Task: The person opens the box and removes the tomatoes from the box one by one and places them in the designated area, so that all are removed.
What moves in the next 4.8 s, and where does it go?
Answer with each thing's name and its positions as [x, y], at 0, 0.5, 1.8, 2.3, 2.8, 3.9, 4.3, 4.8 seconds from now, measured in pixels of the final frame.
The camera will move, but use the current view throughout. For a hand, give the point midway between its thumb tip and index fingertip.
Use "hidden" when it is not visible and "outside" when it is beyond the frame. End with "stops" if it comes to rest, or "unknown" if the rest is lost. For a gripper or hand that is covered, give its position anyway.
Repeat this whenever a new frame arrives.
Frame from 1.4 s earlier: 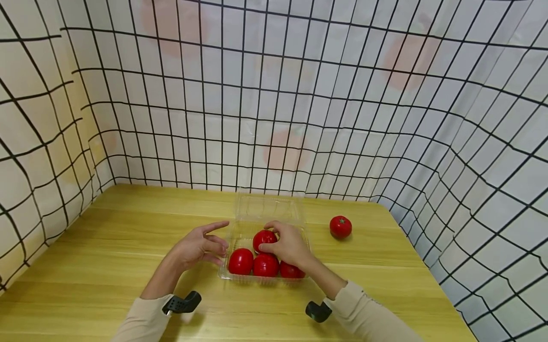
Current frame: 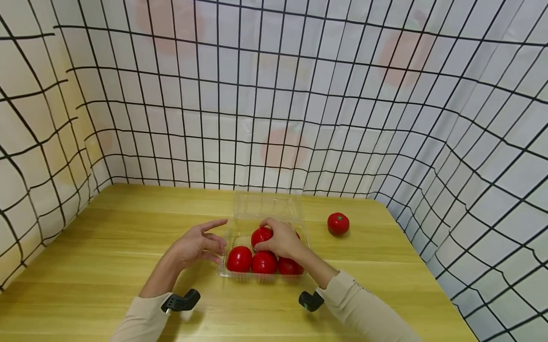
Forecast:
red tomato: [262, 237] [262, 239] [266, 229] [271, 226] [273, 224] [292, 218] [296, 218] [308, 214]
right hand: [262, 236] [261, 236] [267, 225] [270, 221] [273, 221] [293, 214] [295, 215] [310, 212]

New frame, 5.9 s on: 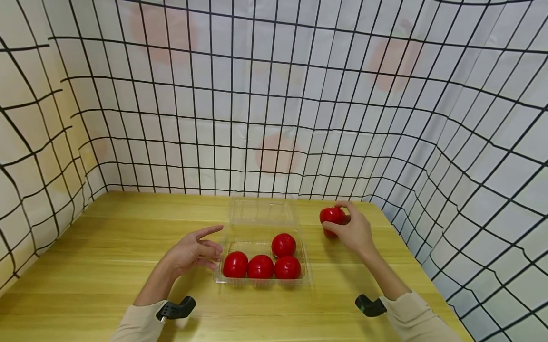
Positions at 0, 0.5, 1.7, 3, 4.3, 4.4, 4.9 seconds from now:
red tomato: [331, 218] [339, 217] [354, 224] [358, 230] stops
right hand: [334, 213] [341, 213] [356, 219] [360, 228] stops

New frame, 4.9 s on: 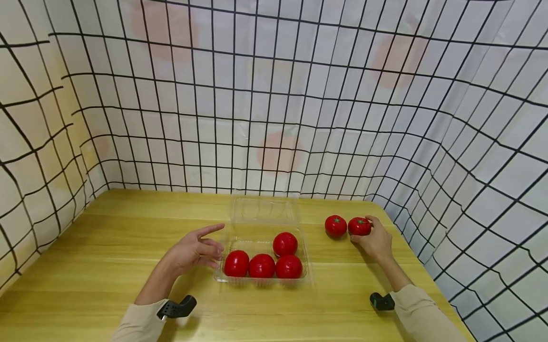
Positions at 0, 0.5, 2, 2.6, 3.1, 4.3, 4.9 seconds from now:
red tomato: [236, 263] [236, 263] [236, 263] [236, 263] [236, 263] [237, 262] [240, 249]
right hand: [363, 225] [365, 221] [276, 226] [245, 247] [242, 253] [240, 260] [246, 246]

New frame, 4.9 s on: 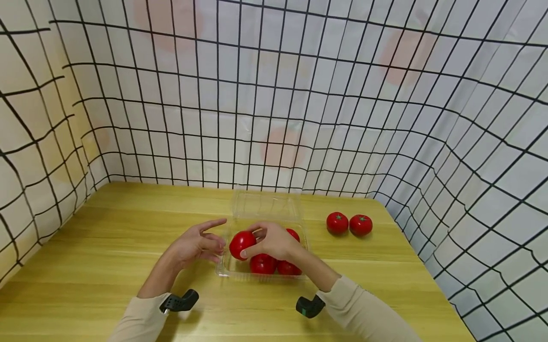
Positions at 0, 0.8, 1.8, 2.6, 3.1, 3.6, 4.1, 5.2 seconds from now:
red tomato: [242, 245] [255, 238] [268, 231] [283, 221] [298, 221] [317, 223] [337, 228] [351, 239]
right hand: [248, 242] [259, 234] [273, 226] [286, 216] [302, 217] [319, 217] [338, 223] [350, 231]

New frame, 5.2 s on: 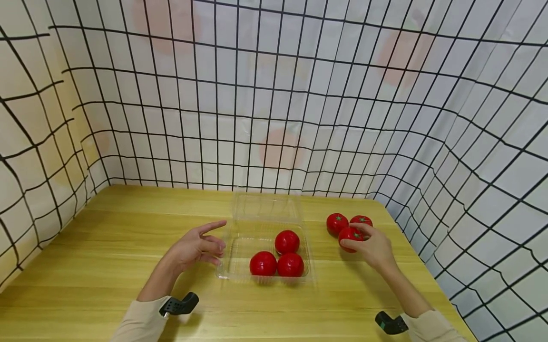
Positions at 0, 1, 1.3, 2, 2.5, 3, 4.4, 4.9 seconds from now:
right hand: [349, 232] [344, 238] [344, 238] [344, 239] [343, 239] [343, 239] [330, 219] [299, 225]

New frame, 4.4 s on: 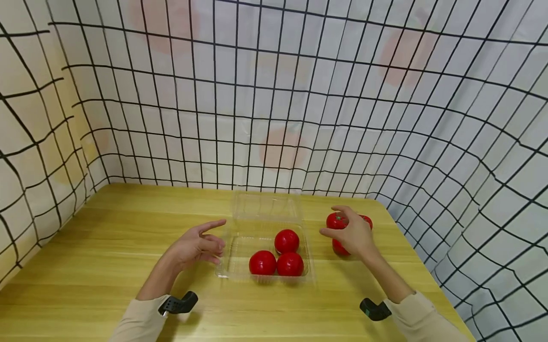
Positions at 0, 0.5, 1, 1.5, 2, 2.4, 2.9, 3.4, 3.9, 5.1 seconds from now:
red tomato: [262, 263] [262, 263] [262, 263] [262, 263] [261, 263] [261, 262] [261, 263] [260, 263] [262, 253] [295, 232]
right hand: [330, 218] [299, 223] [273, 240] [265, 256] [262, 260] [262, 261] [262, 260] [260, 259] [263, 249] [295, 228]

